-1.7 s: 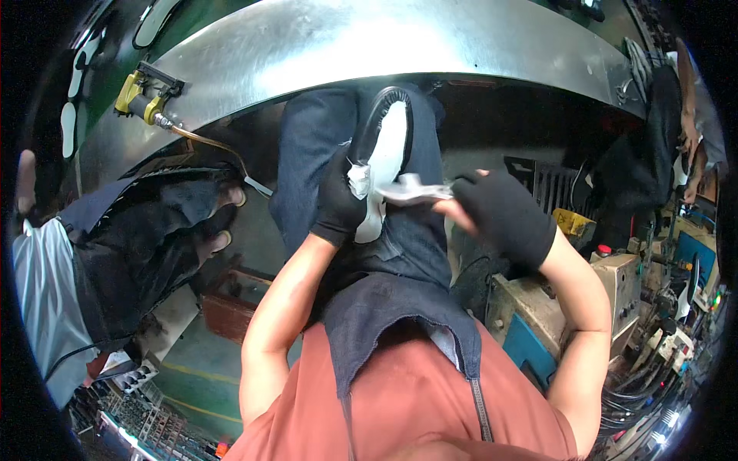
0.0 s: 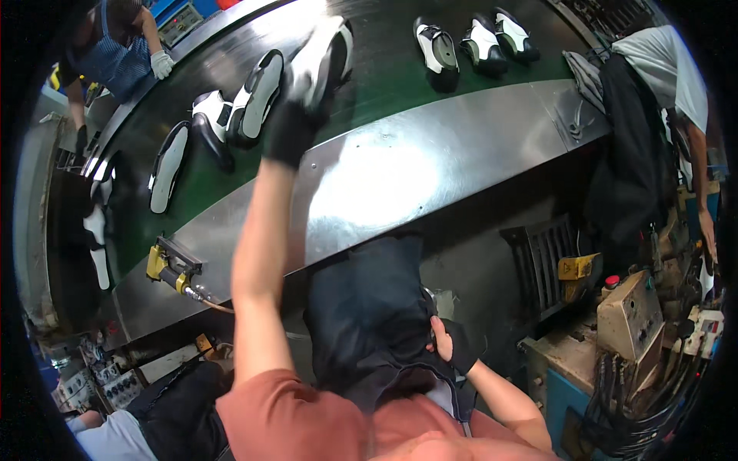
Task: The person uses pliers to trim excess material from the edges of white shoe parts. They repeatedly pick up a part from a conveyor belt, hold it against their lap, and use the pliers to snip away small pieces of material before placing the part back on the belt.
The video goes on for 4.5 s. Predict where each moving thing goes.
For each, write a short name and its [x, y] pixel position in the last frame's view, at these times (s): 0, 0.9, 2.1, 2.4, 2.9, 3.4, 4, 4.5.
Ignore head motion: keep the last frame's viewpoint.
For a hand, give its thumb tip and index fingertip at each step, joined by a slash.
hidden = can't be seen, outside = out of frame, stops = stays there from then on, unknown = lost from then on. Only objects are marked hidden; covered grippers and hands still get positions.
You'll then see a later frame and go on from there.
metal pliers: [431, 304] [360, 289] [354, 328] [348, 313] [346, 324] [355, 324] [364, 324] [375, 334]
black and white shoe: [322, 63] [331, 335] [340, 333] [338, 330] [339, 334] [355, 367] [357, 337] [369, 324]
left hand: [310, 86]/[321, 80] [327, 312]/[319, 292] [310, 302]/[331, 288] [311, 294]/[330, 283] [312, 310]/[333, 294] [316, 348]/[327, 328] [341, 327]/[321, 311] [363, 350]/[352, 327]
right hand: [434, 319]/[428, 339] [372, 316]/[374, 318] [375, 337]/[362, 332] [360, 335]/[358, 328] [360, 342]/[367, 348] [393, 391]/[378, 380] [363, 324]/[368, 340] [385, 347]/[394, 340]

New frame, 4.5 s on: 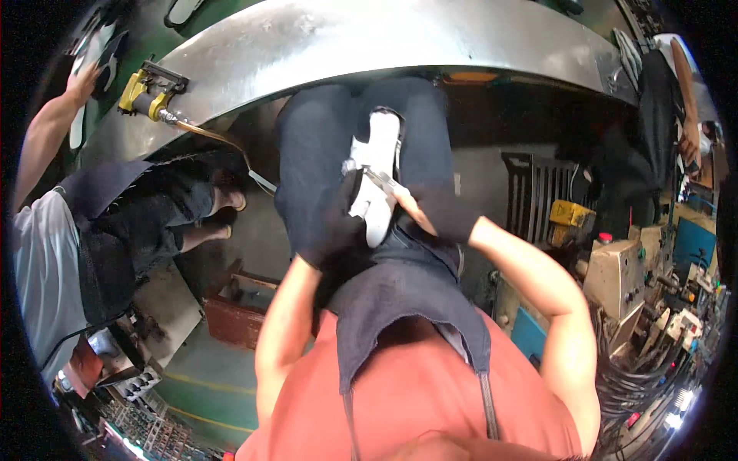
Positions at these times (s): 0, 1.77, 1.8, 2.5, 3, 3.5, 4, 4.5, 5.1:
metal pliers: [385, 184] [394, 214] [394, 217] [414, 201] [401, 188] [367, 236] [399, 177] [390, 179] [351, 206]
black and white shoe: [378, 173] [358, 168] [356, 169] [411, 157] [374, 143] [374, 156] [388, 147] [388, 142] [383, 137]
left hand: [364, 204]/[356, 174] [387, 227]/[358, 194] [386, 228]/[356, 194] [393, 203]/[368, 166] [348, 177]/[344, 159] [336, 157]/[348, 154] [354, 143]/[384, 147] [350, 146]/[378, 139] [393, 166]/[360, 133]
right hand: [396, 200]/[403, 200] [412, 224]/[422, 220] [411, 226]/[420, 222] [426, 212]/[440, 216] [406, 194]/[431, 195] [394, 241]/[404, 218] [410, 175]/[411, 208] [404, 200]/[410, 209] [380, 214]/[402, 190]

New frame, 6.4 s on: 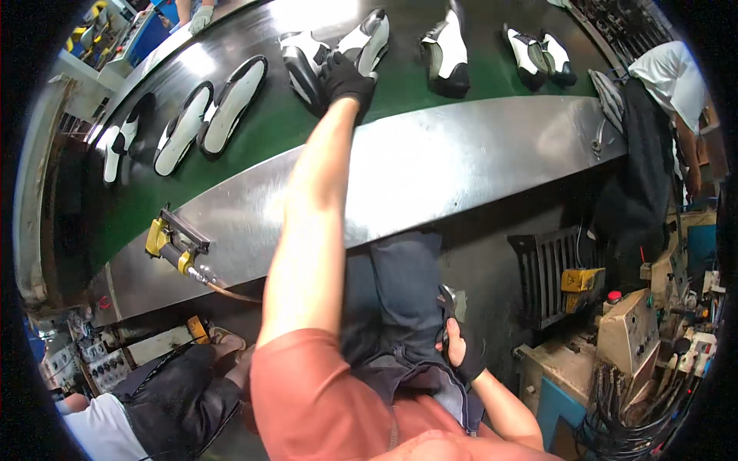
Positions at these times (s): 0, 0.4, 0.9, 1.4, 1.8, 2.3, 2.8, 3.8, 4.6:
metal pliers: [447, 304] [443, 301] [399, 337] [391, 359] [379, 327] [388, 337] [380, 331] [423, 423] [430, 407]
black and white shoe: [363, 48] [336, 97] [362, 334] [368, 354] [372, 333] [375, 339] [372, 329] [377, 382] [369, 387]
left hand: [374, 74]/[341, 56] [341, 150]/[333, 118] [331, 308]/[346, 285] [340, 335]/[364, 313] [346, 304]/[361, 294] [345, 303]/[362, 294] [339, 297]/[360, 288] [364, 375]/[388, 372] [340, 389]/[379, 364]
right hand: [450, 320]/[442, 337] [447, 316]/[436, 330] [423, 364]/[420, 366] [421, 378]/[402, 382] [388, 359]/[391, 358] [409, 347]/[393, 368] [391, 344]/[373, 351] [424, 422]/[424, 405] [423, 409]/[418, 389]

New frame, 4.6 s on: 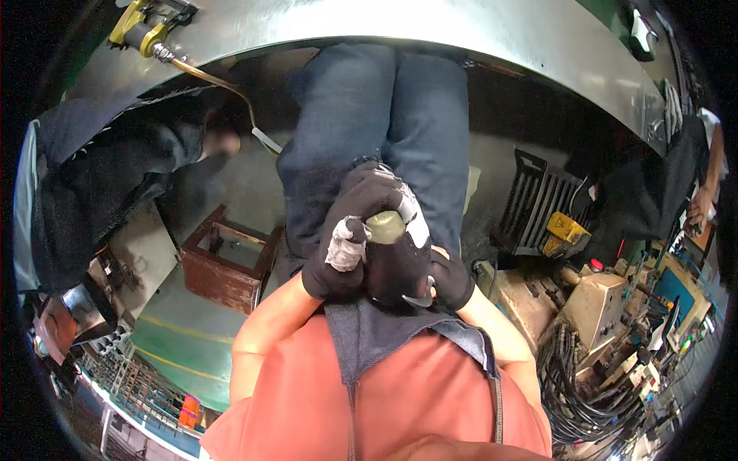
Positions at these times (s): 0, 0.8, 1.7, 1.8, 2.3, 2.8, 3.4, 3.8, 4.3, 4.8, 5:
metal pliers: [422, 295] [450, 143] [437, 205] [425, 206] [416, 248] [478, 220] [424, 190] [368, 259] [434, 161] [423, 160] [429, 175]
black and white shoe: [392, 242] [411, 154] [423, 157] [417, 159] [425, 144] [407, 146] [413, 122] [391, 112] [416, 128] [418, 128] [409, 131]
left hand: [353, 233]/[405, 210] [403, 166]/[385, 130] [416, 172]/[383, 125] [399, 211]/[379, 168] [415, 212]/[397, 170] [408, 151]/[389, 101] [398, 183]/[389, 153] [385, 165]/[367, 126] [389, 119]/[403, 119] [418, 173]/[410, 166] [416, 187]/[397, 112]
right hand: [413, 296]/[413, 267] [468, 143]/[438, 159] [450, 222]/[456, 212] [444, 224]/[446, 223] [441, 249]/[449, 242] [489, 250]/[486, 254] [449, 196]/[464, 188] [390, 267]/[407, 247] [454, 187]/[465, 188] [446, 187]/[462, 174] [451, 202]/[458, 197]

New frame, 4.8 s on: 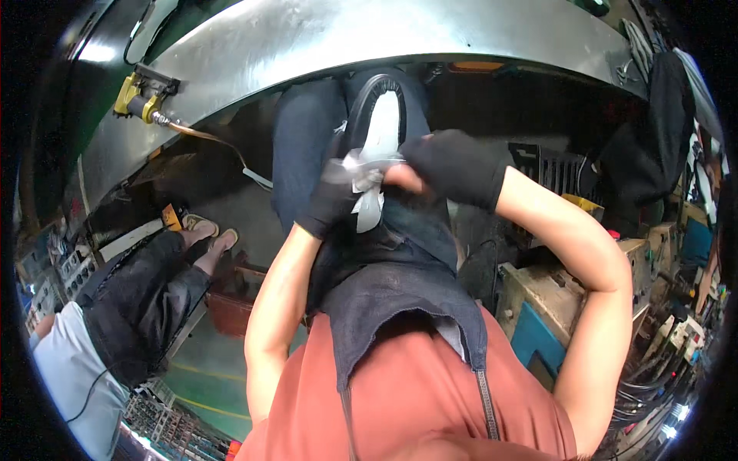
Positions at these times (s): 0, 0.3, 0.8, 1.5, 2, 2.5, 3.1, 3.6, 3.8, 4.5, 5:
metal pliers: [371, 164] [386, 176] [438, 179] [440, 182] [445, 174] [393, 100] [370, 162] [372, 166] [373, 167] [359, 164] [360, 176]
black and white shoe: [376, 141] [369, 146] outside outside outside outside outside outside outside hidden hidden
black and white shoe: hidden hidden outside outside outside [355, 161] [353, 155] [350, 166] [353, 163] [346, 158] [343, 160]
left hand: [380, 178]/[377, 175] [382, 192]/[351, 132] outside outside outside [368, 183]/[328, 119] [326, 90]/[355, 89] [312, 121]/[353, 110] [322, 120]/[356, 110] [305, 110]/[347, 107] [295, 110]/[340, 98]
right hand: [395, 181]/[413, 167] [409, 195]/[420, 190] [438, 196]/[431, 218] [442, 199]/[431, 208] [446, 193]/[431, 211] [414, 127]/[402, 149] [397, 176]/[370, 203] [398, 170]/[377, 204] [392, 185]/[390, 226] [371, 183]/[368, 213] [364, 186]/[347, 206]

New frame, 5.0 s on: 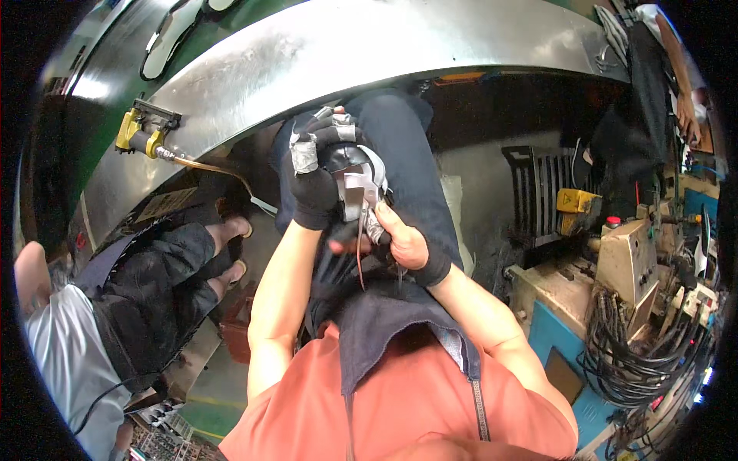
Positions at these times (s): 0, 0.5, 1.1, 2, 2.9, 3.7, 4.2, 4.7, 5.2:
metal pliers: [368, 194] [405, 259] [402, 173] [426, 205] [400, 212] [419, 214] [436, 197] [387, 207] [391, 197]
black and white shoe: [353, 179] [354, 211] [373, 184] [405, 167] [389, 168] [389, 181] [393, 170] [368, 158] [364, 164]
left hand: [303, 135]/[342, 121] [306, 220]/[329, 171] [343, 157]/[326, 146] [405, 187]/[379, 153] [394, 218]/[367, 198] [390, 249]/[354, 207] [379, 217]/[352, 184] [370, 204]/[345, 180] [341, 179]/[348, 189]
right hand: [373, 203]/[359, 222] [389, 258]/[380, 242] [410, 180]/[405, 220] [443, 211]/[447, 227] [423, 229]/[433, 224] [426, 231]/[433, 231] [455, 209]/[459, 211] [412, 206]/[428, 194] [414, 208]/[428, 205]

